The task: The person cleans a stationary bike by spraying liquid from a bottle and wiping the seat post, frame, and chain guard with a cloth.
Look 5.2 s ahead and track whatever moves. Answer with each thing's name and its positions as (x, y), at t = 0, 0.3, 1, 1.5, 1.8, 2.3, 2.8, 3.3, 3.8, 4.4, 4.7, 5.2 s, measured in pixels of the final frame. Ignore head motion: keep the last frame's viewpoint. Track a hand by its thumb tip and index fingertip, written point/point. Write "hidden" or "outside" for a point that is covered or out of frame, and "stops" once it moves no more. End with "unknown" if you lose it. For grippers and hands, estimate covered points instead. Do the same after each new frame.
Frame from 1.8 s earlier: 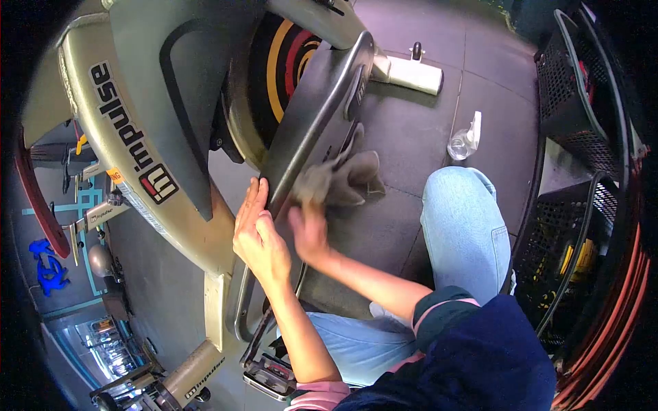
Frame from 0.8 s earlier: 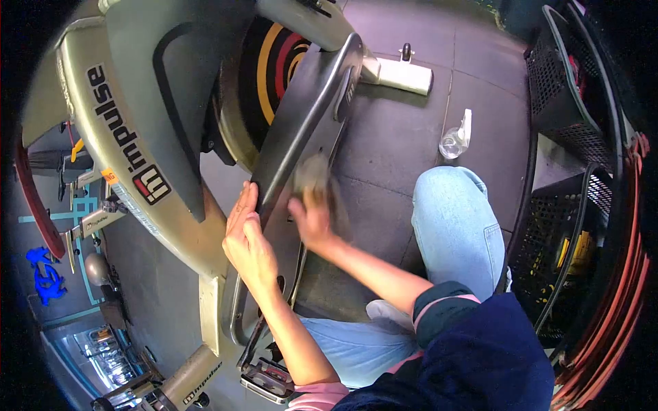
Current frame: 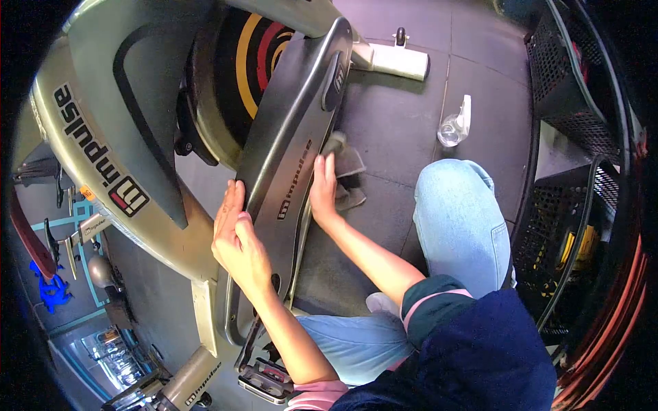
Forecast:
gray cleaning cloth: (345, 173) (336, 213) (313, 221) (337, 225) (330, 229) (354, 256) (356, 265) (357, 268) (352, 270) (355, 266) (355, 263) (365, 257)
clear spray bottle with white nozzle: (454, 124) (454, 124) (454, 124) (454, 124) (454, 124) (454, 124) (441, 110) (334, 277) (325, 294) (314, 298) (277, 325) (274, 299)
left hand: (239, 216)/(237, 183) (234, 215)/(236, 183) (236, 215)/(236, 183) (238, 214)/(235, 185) (344, 236)/(300, 211) (334, 275)/(325, 262) (341, 273)/(336, 267) (349, 272)/(346, 268) (351, 276)/(346, 272) (351, 270)/(346, 267) (350, 267)/(345, 266) (355, 263)/(348, 260)
right hand: (319, 156)/(326, 147) (318, 200)/(301, 206) (331, 171)/(325, 180) (304, 239)/(311, 233) (325, 203)/(325, 187) (467, 146)/(483, 111) (439, 93)/(439, 74) (317, 262)/(318, 256) (304, 296)/(311, 282) (295, 299)/(300, 285) (255, 333)/(259, 311) (243, 294)/(269, 264)

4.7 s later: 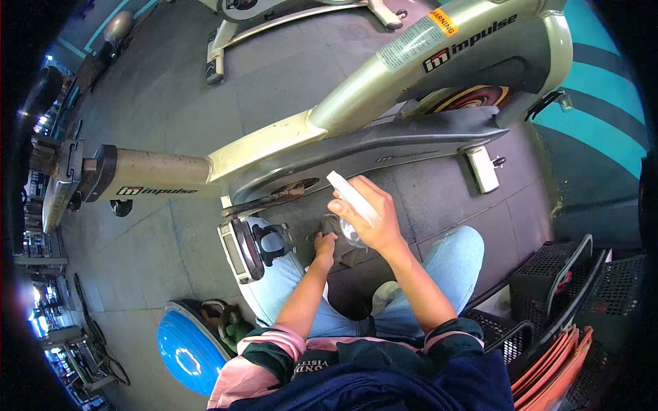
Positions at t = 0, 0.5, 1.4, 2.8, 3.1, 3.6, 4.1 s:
gray cleaning cloth: (335, 236) (345, 239) (350, 236) (408, 140) (362, 143) (281, 167) (327, 177)
clear spray bottle with white nozzle: (353, 216) (411, 201) (486, 241) (489, 246) stops
left hand: (332, 235)/(323, 231) (338, 236)/(328, 229) (347, 234)/(344, 229) (357, 226)/(360, 220) (359, 224)/(360, 218) (361, 227)/(361, 222) (351, 220)/(354, 215)
right hand: (331, 204)/(341, 193) (384, 175)/(404, 179) (480, 239)/(498, 233) (420, 138)/(421, 119) (362, 150)/(372, 128) (291, 175)/(278, 155) (362, 154)/(349, 138)

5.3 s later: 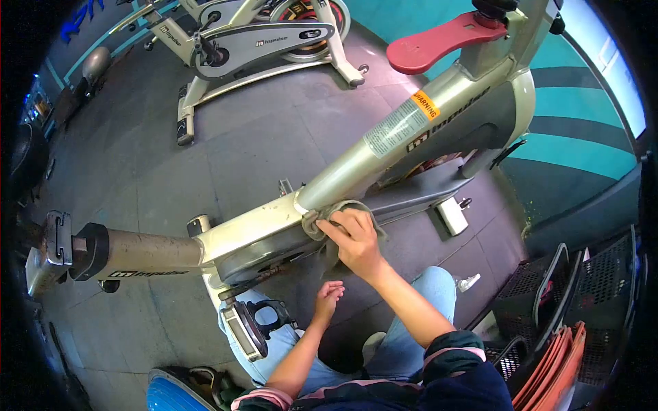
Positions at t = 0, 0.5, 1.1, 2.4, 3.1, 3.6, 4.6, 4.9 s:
gray cleaning cloth: (329, 224) (408, 218) (402, 223) (445, 202) (421, 214) (289, 250) (305, 243) (340, 232)
right hand: (338, 230)/(325, 221) (428, 199)/(424, 182) (440, 207)/(434, 186) (389, 221)/(395, 204) (366, 231)/(373, 216) (260, 289)/(239, 272) (271, 267)/(258, 258) (339, 240)/(331, 232)

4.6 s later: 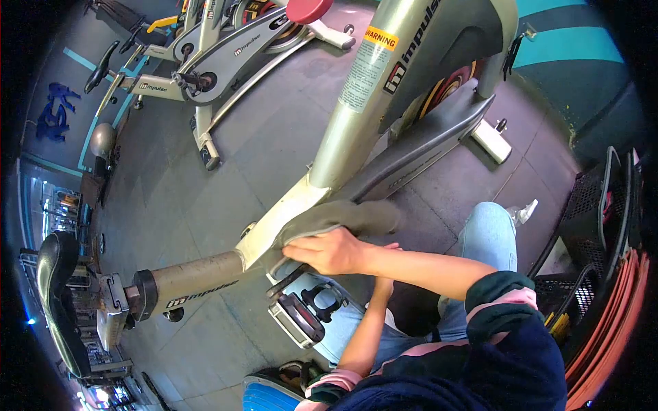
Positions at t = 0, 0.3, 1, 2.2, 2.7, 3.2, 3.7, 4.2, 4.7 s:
gray cleaning cloth: (329, 221) (361, 200) (345, 212) (330, 230) (323, 221) (385, 190) (368, 190) (422, 164) (423, 158)
right hand: (304, 255)/(287, 250) (364, 207)/(351, 202) (357, 213)/(336, 209) (351, 216)/(332, 214) (324, 240)/(310, 233) (394, 162)/(393, 156) (349, 205)/(343, 199) (439, 124)/(433, 117) (437, 122)/(432, 117)

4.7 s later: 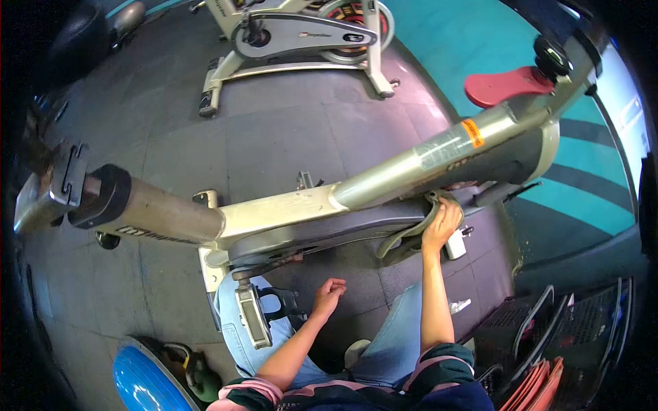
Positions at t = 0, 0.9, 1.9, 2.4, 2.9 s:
gray cleaning cloth: (416, 226) (361, 240) (298, 238) (403, 224) (370, 223)
right hand: (443, 206)/(441, 199) (371, 232)/(374, 217) (283, 263)/(266, 247) (398, 222)/(405, 211) (355, 237)/(359, 225)

